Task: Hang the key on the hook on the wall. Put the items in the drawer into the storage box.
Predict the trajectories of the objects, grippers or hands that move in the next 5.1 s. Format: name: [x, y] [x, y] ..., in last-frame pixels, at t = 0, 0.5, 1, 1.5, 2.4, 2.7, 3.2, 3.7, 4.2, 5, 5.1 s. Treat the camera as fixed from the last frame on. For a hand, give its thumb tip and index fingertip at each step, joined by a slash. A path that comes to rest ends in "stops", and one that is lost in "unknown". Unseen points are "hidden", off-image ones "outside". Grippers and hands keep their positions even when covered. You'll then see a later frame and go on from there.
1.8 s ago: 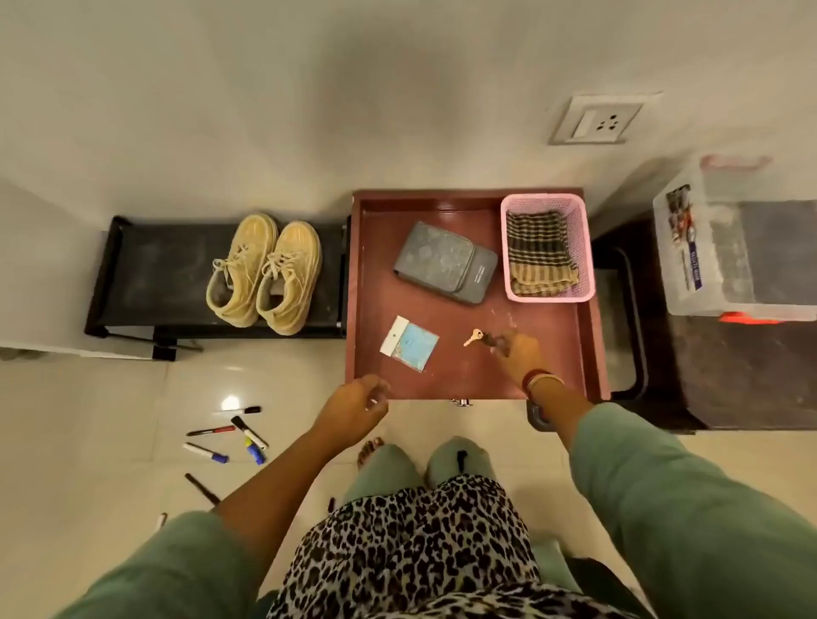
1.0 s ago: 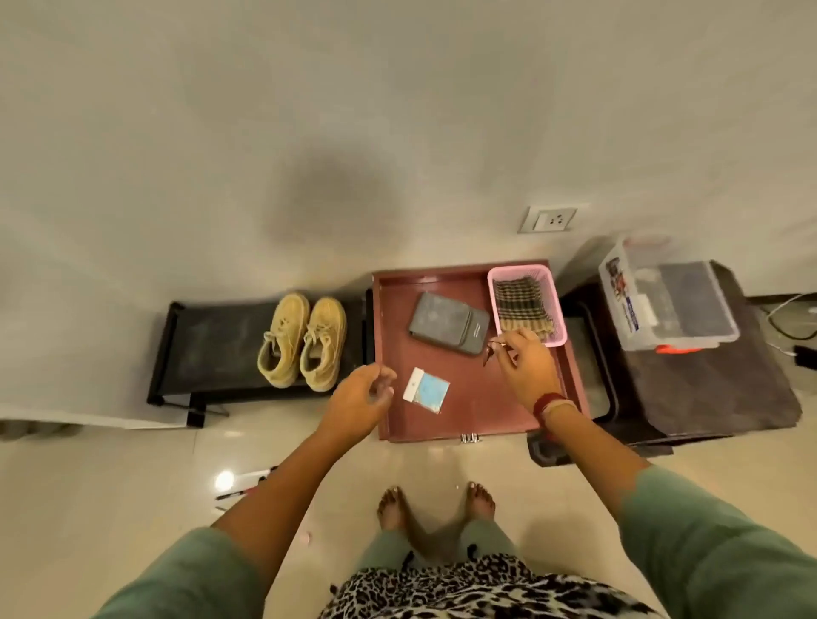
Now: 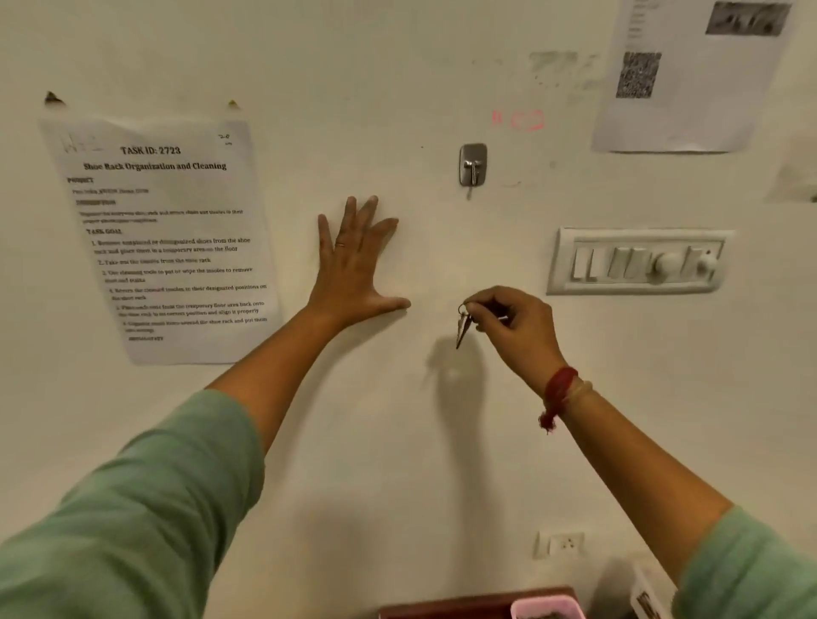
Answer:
bunch of keys on a ring: [463, 323] [474, 196] [478, 205] [479, 211] hidden hidden hidden hidden hidden hidden hidden
dark gray wallet: outside outside outside outside outside outside outside outside [740, 610] outside outside
left hand: [412, 302]/[391, 218] [415, 294]/[393, 211] [414, 295]/[393, 212] [397, 288]/[390, 218] outside outside outside outside outside outside outside
right hand: [473, 307]/[466, 310] [486, 181]/[484, 174] [477, 193]/[480, 186] [488, 286]/[474, 280] outside outside outside outside [757, 613]/[766, 590] outside outside/[702, 612]

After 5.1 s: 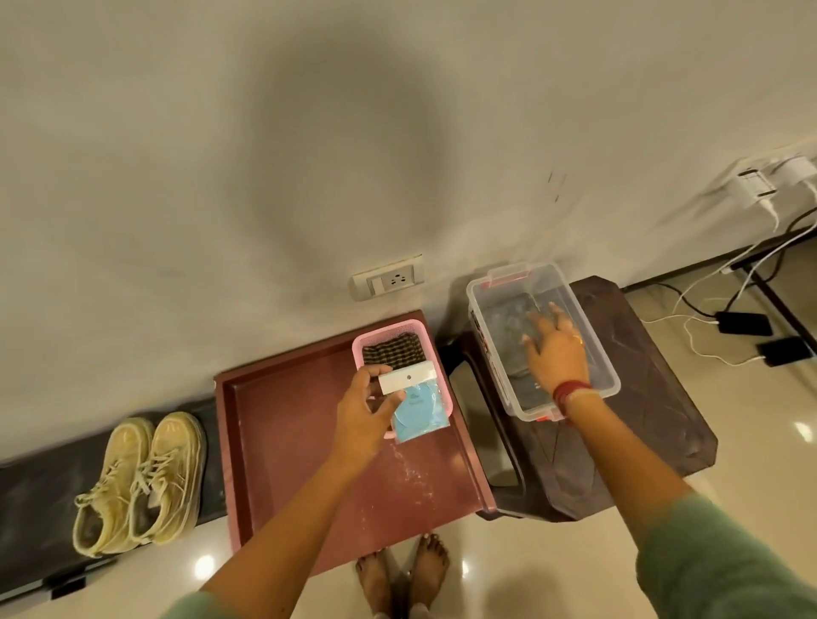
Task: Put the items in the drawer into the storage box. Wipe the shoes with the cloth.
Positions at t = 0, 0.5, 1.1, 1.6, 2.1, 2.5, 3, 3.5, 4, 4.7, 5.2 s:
small blue packet with white header: [415, 401] [522, 329] [516, 330] [522, 332] [522, 332] hidden hidden hidden hidden hidden hidden
black and beige checked cloth: [394, 354] [394, 354] [394, 354] [394, 354] [394, 354] [393, 379] [359, 512] [351, 521] [329, 513] [334, 548] [350, 572]
yellow sneaker: [167, 477] [167, 477] [167, 477] [167, 477] [167, 477] [167, 477] [167, 477] [167, 477] [167, 477] [183, 587] [293, 578]
left hand: [400, 393]/[390, 372] [437, 351]/[424, 326] [368, 394]/[362, 373] [297, 437]/[290, 419] [322, 507]/[293, 459] [326, 510]/[309, 481] [318, 558]/[286, 532] [184, 613]/[167, 588] [187, 544]/[129, 519] outside outside
right hand: [525, 336]/[530, 315] [536, 326]/[550, 308] [526, 337]/[523, 321] [424, 396]/[417, 389] [376, 384]/[381, 358] [377, 366]/[379, 350] [353, 509]/[342, 489] [307, 542]/[311, 503] [292, 525]/[284, 501] [341, 546]/[329, 525] [354, 572]/[343, 558]

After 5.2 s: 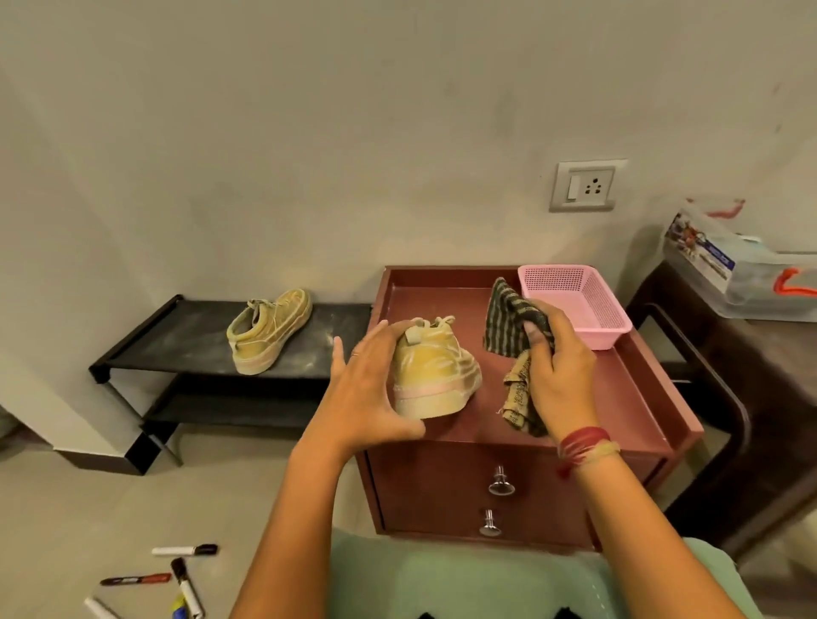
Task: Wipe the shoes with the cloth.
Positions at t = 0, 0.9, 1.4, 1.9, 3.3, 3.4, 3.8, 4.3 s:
black and beige checked cloth: [517, 351] [447, 371] [460, 371] [441, 356] [431, 353] [455, 366] [422, 357] [412, 353]
yellow sneaker: [434, 369] [421, 359] [436, 362] [430, 368] [423, 368] [428, 363] [418, 373] [399, 364]
left hand: [427, 426]/[421, 324] [428, 403]/[399, 315] [441, 406]/[416, 318] [436, 404]/[415, 314] [431, 409]/[390, 302] [431, 413]/[389, 305] [422, 411]/[388, 307] [403, 406]/[376, 315]
right hand: [534, 324]/[527, 300] [463, 352]/[424, 321] [458, 352]/[431, 335] [433, 372]/[410, 362] [429, 353]/[398, 337] [453, 333]/[420, 310] [412, 377]/[383, 367] [423, 382]/[382, 367]

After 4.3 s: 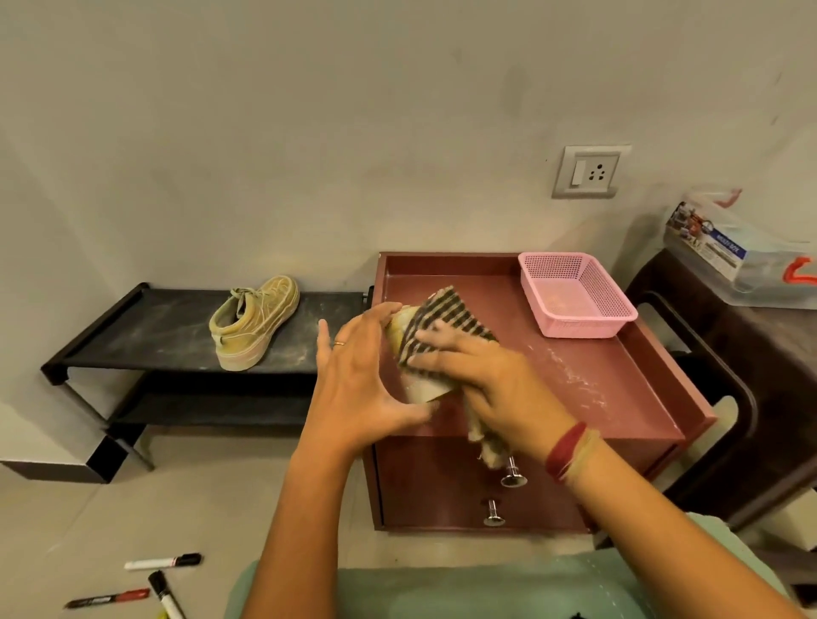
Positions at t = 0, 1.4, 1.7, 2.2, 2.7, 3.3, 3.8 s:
black and beige checked cloth: [449, 347] [437, 378] [427, 381] [415, 364] [415, 368] [426, 371] [457, 387]
yellow sneaker: [419, 357] [379, 364] [384, 368] [386, 370] [378, 365] [377, 358] [397, 357]
left hand: [438, 404]/[403, 305] [387, 411]/[338, 331] [391, 424]/[358, 333] [400, 421]/[370, 330] [387, 415]/[363, 318] [390, 400]/[354, 317] [400, 404]/[366, 321]
right hand: [461, 378]/[410, 363] [433, 360]/[406, 332] [429, 365]/[401, 332] [406, 372]/[378, 343] [414, 387]/[374, 365] [420, 391]/[379, 365] [451, 360]/[424, 331]

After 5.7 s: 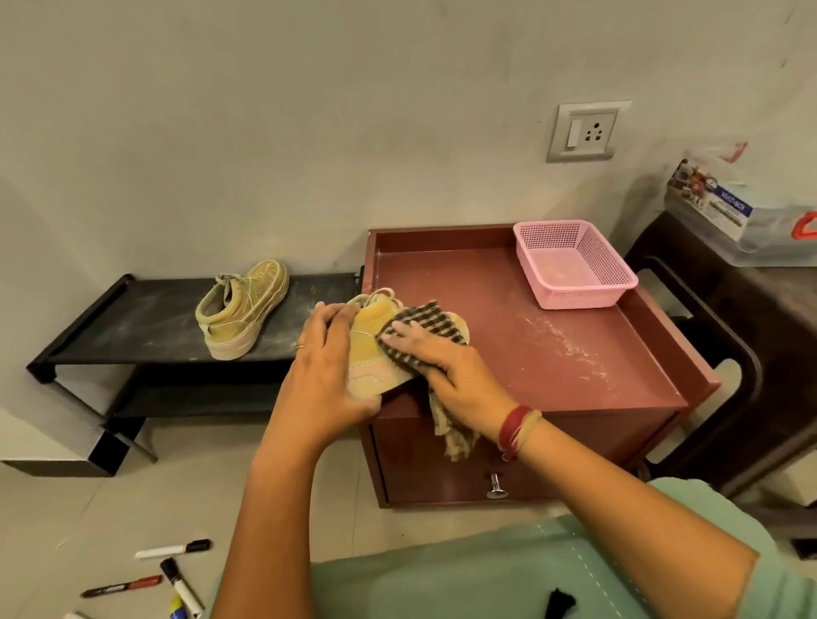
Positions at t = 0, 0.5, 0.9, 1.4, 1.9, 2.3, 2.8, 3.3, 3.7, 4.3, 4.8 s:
black and beige checked cloth: [431, 357] [466, 386] [438, 375] [434, 368] [445, 381] [437, 387] [443, 386] [449, 378] [445, 387] [447, 382] [453, 388]
yellow sneaker: [378, 342] [393, 345] [383, 343] [379, 339] [388, 351] [401, 354] [400, 354] [397, 358] [398, 359] [399, 357] [404, 356]
left hand: [379, 394]/[358, 301] [376, 394]/[365, 305] [379, 394]/[360, 298] [382, 348]/[354, 292] [389, 358]/[373, 315] [394, 364]/[390, 339] [387, 364]/[384, 340] [393, 372]/[385, 351] [398, 369]/[385, 352] [396, 368]/[385, 351] [393, 364]/[387, 327]
right hand: [424, 364]/[387, 333] [456, 350]/[433, 319] [432, 365]/[403, 333] [421, 365]/[397, 330] [430, 346]/[410, 320] [443, 334]/[426, 312] [438, 346]/[418, 319] [439, 329]/[420, 304] [441, 343]/[420, 317] [441, 334]/[421, 310] [449, 349]/[425, 321]

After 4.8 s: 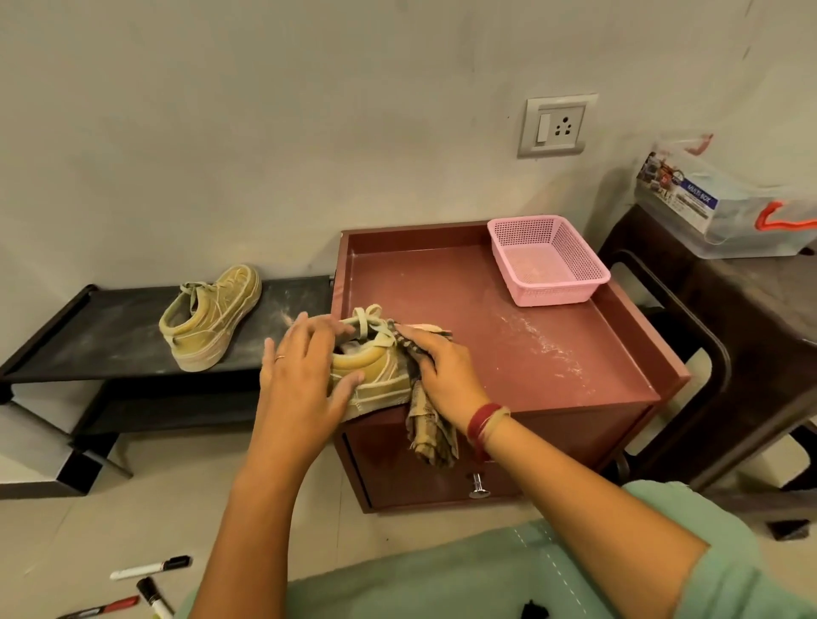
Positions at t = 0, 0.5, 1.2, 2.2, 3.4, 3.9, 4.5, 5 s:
black and beige checked cloth: [424, 393] [428, 386] [441, 407] [446, 407] [469, 398] [472, 396] [461, 397] [467, 403]
left hand: [359, 372]/[352, 334] [375, 376]/[379, 333] [372, 441]/[375, 341] [380, 377]/[380, 339] [382, 362]/[377, 330] [389, 361]/[366, 318] [388, 363]/[364, 319] [393, 365]/[355, 331]
right hand: [419, 353]/[394, 326] [417, 342]/[391, 316] [430, 372]/[401, 344] [449, 374]/[423, 344] [455, 368]/[426, 347] [448, 367]/[420, 349] [450, 360]/[425, 340] [448, 362]/[420, 348]

